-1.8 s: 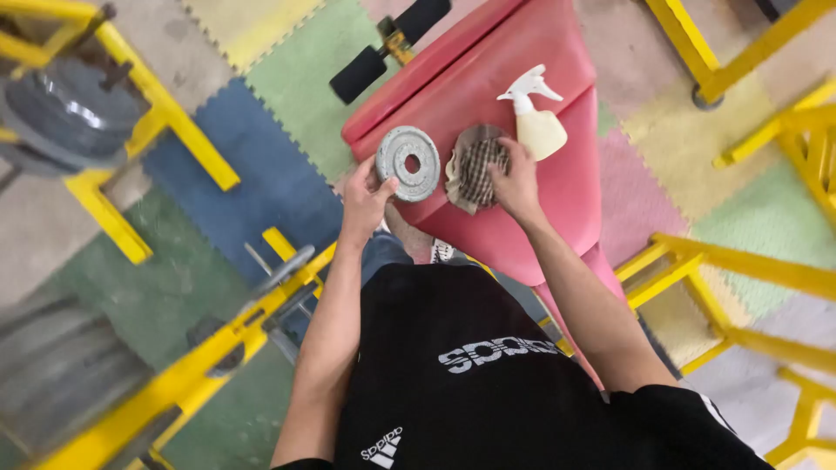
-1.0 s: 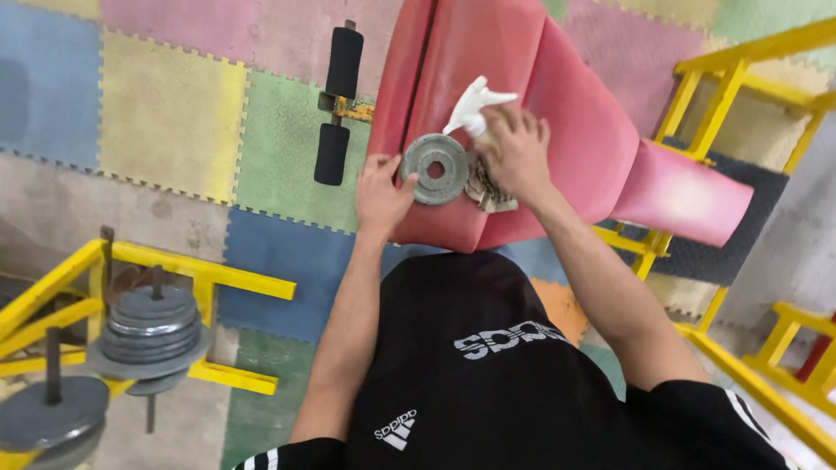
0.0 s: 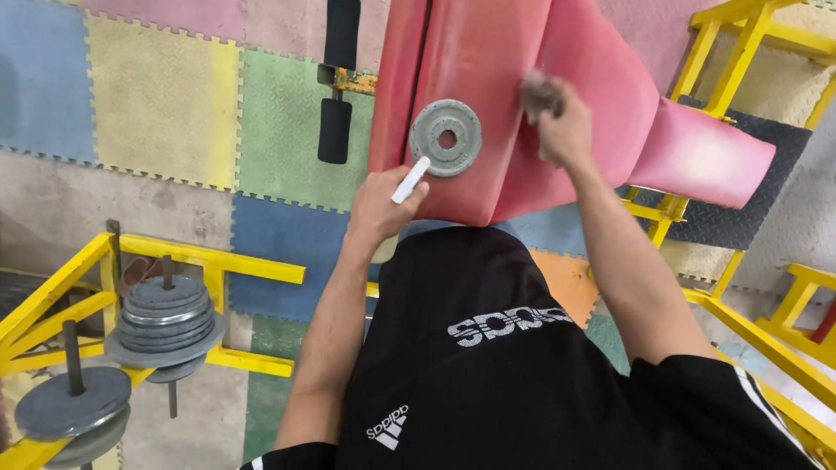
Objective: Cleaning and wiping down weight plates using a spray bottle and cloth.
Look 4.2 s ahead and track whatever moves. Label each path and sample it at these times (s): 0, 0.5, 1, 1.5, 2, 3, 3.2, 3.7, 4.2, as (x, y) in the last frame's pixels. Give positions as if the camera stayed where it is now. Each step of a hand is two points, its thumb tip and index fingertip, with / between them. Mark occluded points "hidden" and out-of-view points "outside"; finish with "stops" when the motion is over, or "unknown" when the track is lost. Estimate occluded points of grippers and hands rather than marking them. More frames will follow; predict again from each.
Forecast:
spray bottle with white trigger: (398, 206) (388, 204) (384, 205) (386, 204) (384, 204) (373, 214) (371, 214) (372, 215) (384, 212)
brown checkered cloth: (541, 97) (420, 134) (402, 135) (434, 142) (413, 164) (391, 142) (386, 141) (401, 138) (391, 186)
left hand: (425, 185)/(415, 183) (407, 183)/(403, 157) (401, 182)/(398, 158) (404, 183)/(402, 157) (402, 182)/(398, 158) (389, 192)/(384, 168) (388, 192)/(381, 166) (388, 195)/(383, 169) (403, 191)/(402, 167)
right hand: (552, 113)/(548, 79) (420, 175)/(414, 137) (413, 169)/(411, 131) (453, 156)/(451, 135) (431, 165)/(434, 145) (403, 157)/(386, 131) (401, 159)/(391, 125) (436, 131)/(442, 102) (413, 170)/(417, 125)

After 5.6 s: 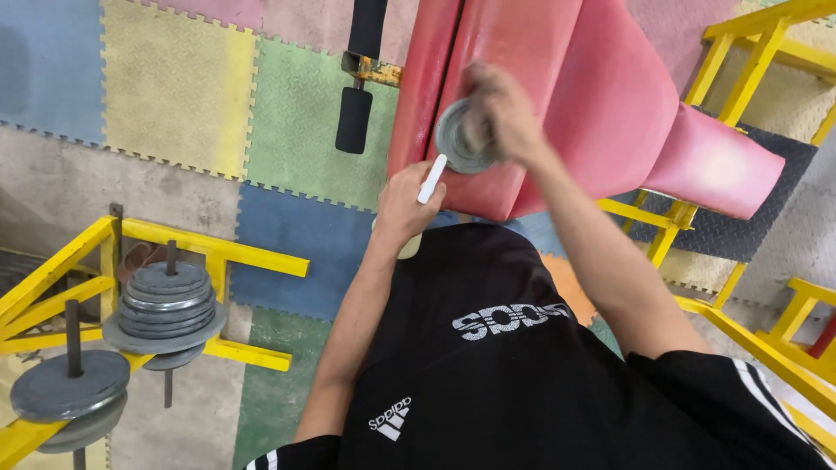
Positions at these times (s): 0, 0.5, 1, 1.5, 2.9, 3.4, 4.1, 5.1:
spray bottle with white trigger: (421, 205) (407, 201) (410, 200) (410, 196) (405, 198) (434, 205) (540, 103) (551, 53)
brown checkered cloth: (481, 115) (464, 134) (461, 136) (466, 148) (471, 110) (497, 129) (560, 111) (549, 77)
left hand: (442, 183)/(436, 163) (426, 179)/(420, 159) (427, 177)/(424, 159) (425, 173)/(417, 154) (419, 176)/(416, 161) (456, 173)/(450, 160) (563, 120)/(529, 96) (455, 139)/(427, 122)
right hand: (492, 96)/(477, 73) (441, 164)/(436, 124) (440, 162)/(427, 127) (447, 177)/(439, 140) (439, 131)/(439, 96) (495, 149)/(489, 121) (555, 135)/(560, 78) (523, 114)/(543, 64)

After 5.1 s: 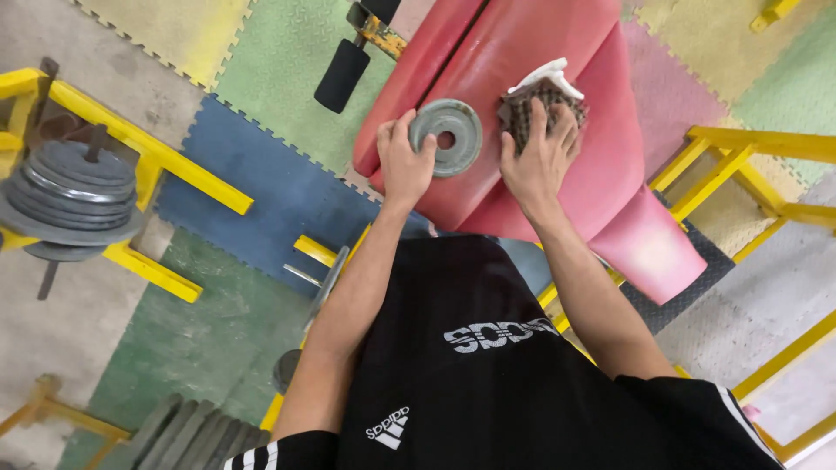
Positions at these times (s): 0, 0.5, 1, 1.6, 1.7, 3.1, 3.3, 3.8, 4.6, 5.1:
small grey rimmed weight plate: (445, 138) (451, 137) (433, 193) (381, 313) (379, 324) outside outside (294, 457) (281, 455) hidden
left hand: (431, 137)/(410, 110) (430, 137)/(419, 114) (414, 205)/(401, 194) (370, 342)/(359, 337) (370, 353)/(360, 349) outside outside outside outside (446, 433)/(437, 429)
right hand: (502, 140)/(536, 100) (476, 149)/(488, 130) (457, 191)/(453, 170) (396, 312)/(371, 289) (394, 323)/(367, 302) outside (355, 467)/(343, 457) (318, 439)/(320, 426) (402, 450)/(397, 445) (441, 412)/(438, 407)

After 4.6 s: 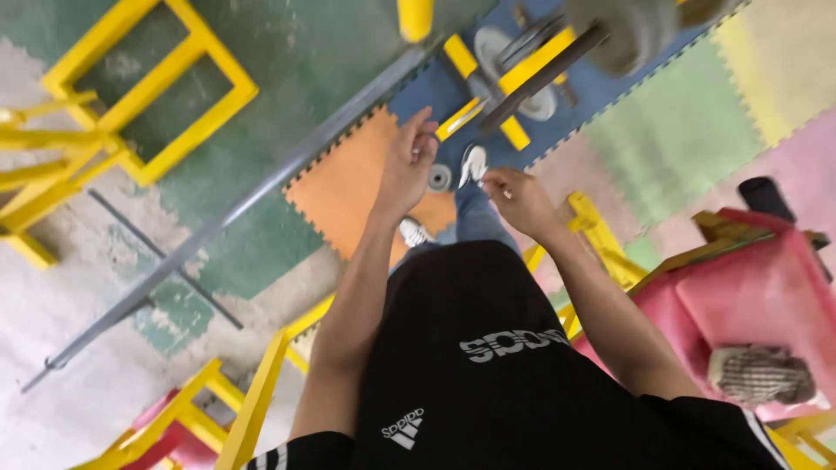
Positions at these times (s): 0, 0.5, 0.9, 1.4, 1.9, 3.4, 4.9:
small smooth grey weight plate: hidden hidden hidden hidden (438, 184) (417, 201) (655, 281)
small grey rimmed weight plate: (438, 178) (438, 178) (438, 178) (437, 180) (417, 196) (412, 188) (412, 188)
left hand: (432, 140)/(426, 112) (394, 214)/(391, 199) (402, 220)/(398, 210) (417, 204)/(412, 198) (421, 203)/(418, 198) (393, 189)/(416, 187) (634, 269)/(660, 232)
right hand: (487, 185)/(489, 178) (441, 219)/(440, 213) (447, 205)/(447, 203) (441, 185)/(448, 166) (450, 191)/(447, 181) (431, 200)/(438, 192) (642, 279)/(646, 277)

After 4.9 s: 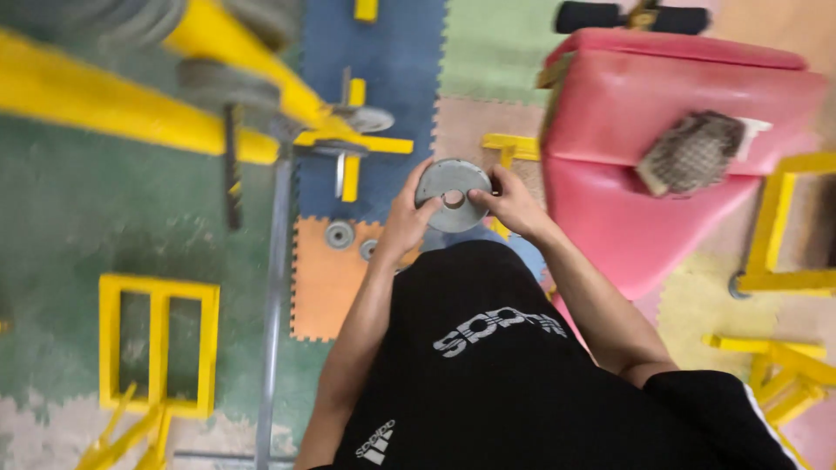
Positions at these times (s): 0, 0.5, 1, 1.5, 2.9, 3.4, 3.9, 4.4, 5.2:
spray bottle with white trigger: (742, 138) (742, 138) (742, 138) (742, 138) (668, 101) (637, 65) (623, 37) (625, 3) (638, 12)
brown checkered cloth: (690, 154) (690, 154) (690, 154) (690, 154) (671, 126) (687, 155) (663, 88) (652, 69) (656, 66)
small smooth grey weight plate: (453, 196) (599, 133) (644, 114) (658, 90) (658, 82) stops
left hand: (440, 200)/(429, 159) (582, 133)/(592, 88) (632, 104)/(657, 78) (651, 82)/(685, 70) (668, 112)/(690, 83) (674, 68)/(655, 71) (659, 47)/(656, 42) (657, 17)/(654, 17) (669, 29)/(660, 34)
right hand: (471, 193)/(481, 187) (605, 143)/(598, 129) (626, 144)/(623, 137) (634, 119)/(625, 120) (647, 130)/(683, 117) (681, 155)/(682, 151) (636, 72)/(676, 65) (648, 53)/(675, 46) (629, 55)/(654, 37)

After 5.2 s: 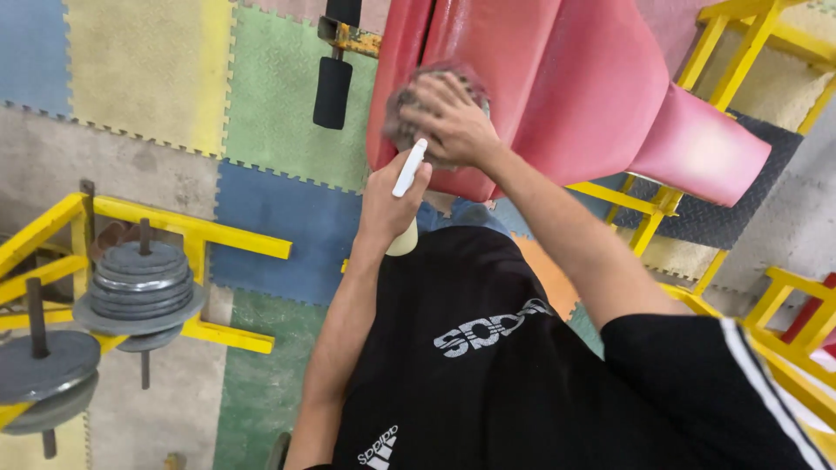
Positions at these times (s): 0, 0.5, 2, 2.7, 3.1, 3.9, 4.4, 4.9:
spray bottle with white trigger: (405, 196) (399, 192) (383, 199) (399, 196) (394, 198) (419, 181) (403, 180) (381, 184)
brown checkered cloth: (434, 110) (466, 135) (478, 109) (446, 142) (489, 130) (531, 43) (449, 102) (445, 77)
small smooth grey weight plate: (455, 115) (455, 115) (455, 115) (454, 116) (447, 107) (460, 95) (460, 95) hidden
left hand: (427, 163)/(422, 153) (419, 157)/(413, 145) (404, 166)/(398, 155) (422, 163)/(414, 145) (415, 164)/(408, 152) (444, 146)/(432, 157) (427, 145)/(414, 133) (407, 150)/(403, 137)
right hand: (417, 139)/(403, 110) (454, 154)/(443, 128) (463, 143)/(452, 110) (432, 158)/(429, 101) (470, 102)/(459, 63) (530, 13)/outside (427, 142)/(421, 106) (419, 86)/(426, 47)

